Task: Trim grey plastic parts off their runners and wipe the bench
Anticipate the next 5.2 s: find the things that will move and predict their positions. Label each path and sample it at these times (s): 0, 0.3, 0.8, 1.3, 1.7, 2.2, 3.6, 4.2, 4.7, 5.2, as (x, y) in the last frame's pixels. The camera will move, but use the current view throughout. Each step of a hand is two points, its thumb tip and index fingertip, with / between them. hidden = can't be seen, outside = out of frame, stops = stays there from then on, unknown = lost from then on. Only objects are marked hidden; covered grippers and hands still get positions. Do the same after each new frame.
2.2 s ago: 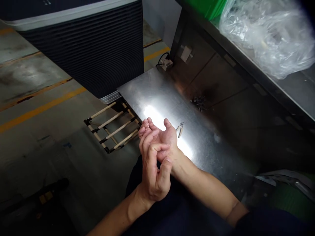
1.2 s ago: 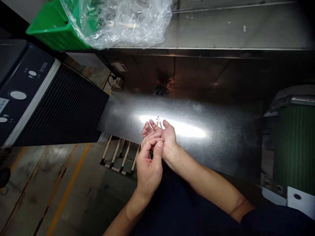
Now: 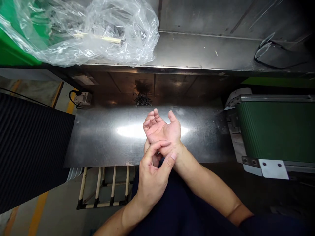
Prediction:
left hand: (174, 153)/(171, 144) (176, 146)/(175, 140) (181, 142)/(180, 139) (184, 144)/(180, 142) (182, 146)/(179, 144) (182, 147)/(178, 145) (186, 151)/(180, 148) (189, 153)/(183, 147) (190, 153)/(183, 150) (191, 153)/(181, 150)
right hand: (169, 112)/(157, 111) (172, 112)/(162, 110) (174, 111)/(166, 108) (176, 112)/(167, 110) (176, 113)/(167, 111) (176, 113)/(167, 112) (178, 114)/(168, 114) (181, 115)/(172, 115) stops

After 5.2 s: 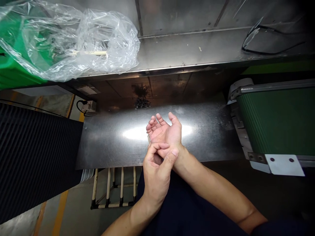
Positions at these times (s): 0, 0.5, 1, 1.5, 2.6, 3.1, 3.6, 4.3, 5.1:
left hand: (175, 150)/(168, 148) (163, 148)/(160, 142) (160, 146)/(160, 138) (157, 148)/(157, 141) (134, 128)/(145, 129) (146, 137)/(147, 133) (167, 161)/(172, 154) (170, 155)/(168, 153) (167, 156)/(167, 154)
right hand: (169, 114)/(160, 116) (162, 114)/(158, 115) (156, 117)/(155, 120) (151, 121)/(155, 121) (138, 129)/(138, 127) (165, 116)/(154, 118) (167, 117)/(155, 119) (166, 117)/(156, 120) (164, 120)/(155, 122)

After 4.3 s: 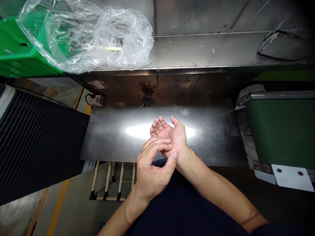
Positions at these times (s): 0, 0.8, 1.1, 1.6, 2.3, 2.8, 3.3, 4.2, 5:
left hand: (174, 154)/(172, 151) (171, 154)/(172, 151) (172, 154)/(173, 151) (173, 155)/(173, 153) (173, 157)/(172, 157) (169, 158)/(171, 154) (166, 163)/(174, 159) (165, 165)/(168, 166) (156, 168)/(157, 169)
right hand: (172, 116)/(162, 118) (170, 118)/(161, 120) (171, 119)/(162, 120) (170, 119)/(161, 120) (169, 120)/(160, 122) (171, 119)/(161, 122) (170, 119)/(160, 122) (163, 127)/(159, 128) (160, 131)/(153, 132)

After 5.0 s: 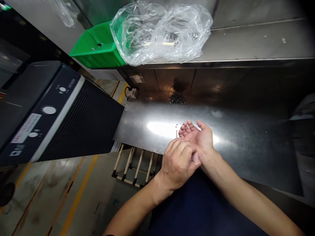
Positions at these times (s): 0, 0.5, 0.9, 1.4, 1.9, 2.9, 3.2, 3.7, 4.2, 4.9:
left hand: (196, 153)/(197, 154) (171, 145)/(174, 143) (153, 127)/(157, 129) (155, 123)/(158, 123) (159, 122)/(160, 121) (159, 126)/(162, 124) (162, 131)/(163, 126) (168, 142)/(171, 138) (169, 140)/(172, 144) (167, 138)/(168, 141)
right hand: (196, 122)/(189, 123) (191, 118)/(180, 117) (195, 114)/(178, 108) (191, 103)/(170, 98) (192, 96)/(170, 93) (194, 101)/(173, 95) (195, 106)/(174, 99) (204, 103)/(180, 96) (203, 104)/(177, 96) (204, 105)/(181, 100)

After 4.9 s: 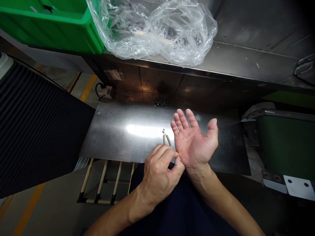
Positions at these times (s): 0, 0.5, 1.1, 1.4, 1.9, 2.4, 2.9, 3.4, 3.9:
left hand: (176, 157)/(180, 162) (175, 155)/(180, 158) (179, 159)/(184, 160) (180, 161)/(184, 161) (183, 161)/(189, 156) (181, 158)/(187, 160) (178, 159)/(180, 162) (179, 161)/(177, 162) (163, 151)/(163, 160)
right hand: (218, 119)/(189, 111) (212, 117)/(189, 112) (205, 118)/(184, 114) (203, 118)/(184, 114) (228, 117)/(200, 109) (247, 123)/(205, 112) (208, 114)/(185, 113) (181, 119)/(169, 122) (188, 119)/(175, 117)

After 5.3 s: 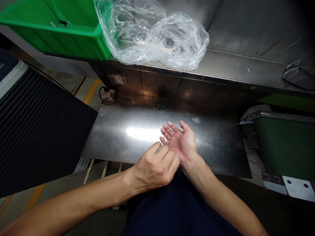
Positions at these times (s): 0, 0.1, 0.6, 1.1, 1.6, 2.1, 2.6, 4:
left hand: (173, 158)/(172, 160) (175, 159)/(173, 160) (175, 160)/(175, 157) (167, 157)/(166, 159) (171, 157)/(174, 154) (172, 154)/(174, 154) (170, 155)/(175, 152) (177, 161)/(181, 162)
right hand: (181, 121)/(170, 123) (179, 122)/(169, 124) (174, 124)/(161, 128) (187, 118)/(170, 116) (187, 117)/(172, 115) (187, 118)/(173, 117) (189, 118)/(176, 117) (187, 118)/(176, 120)

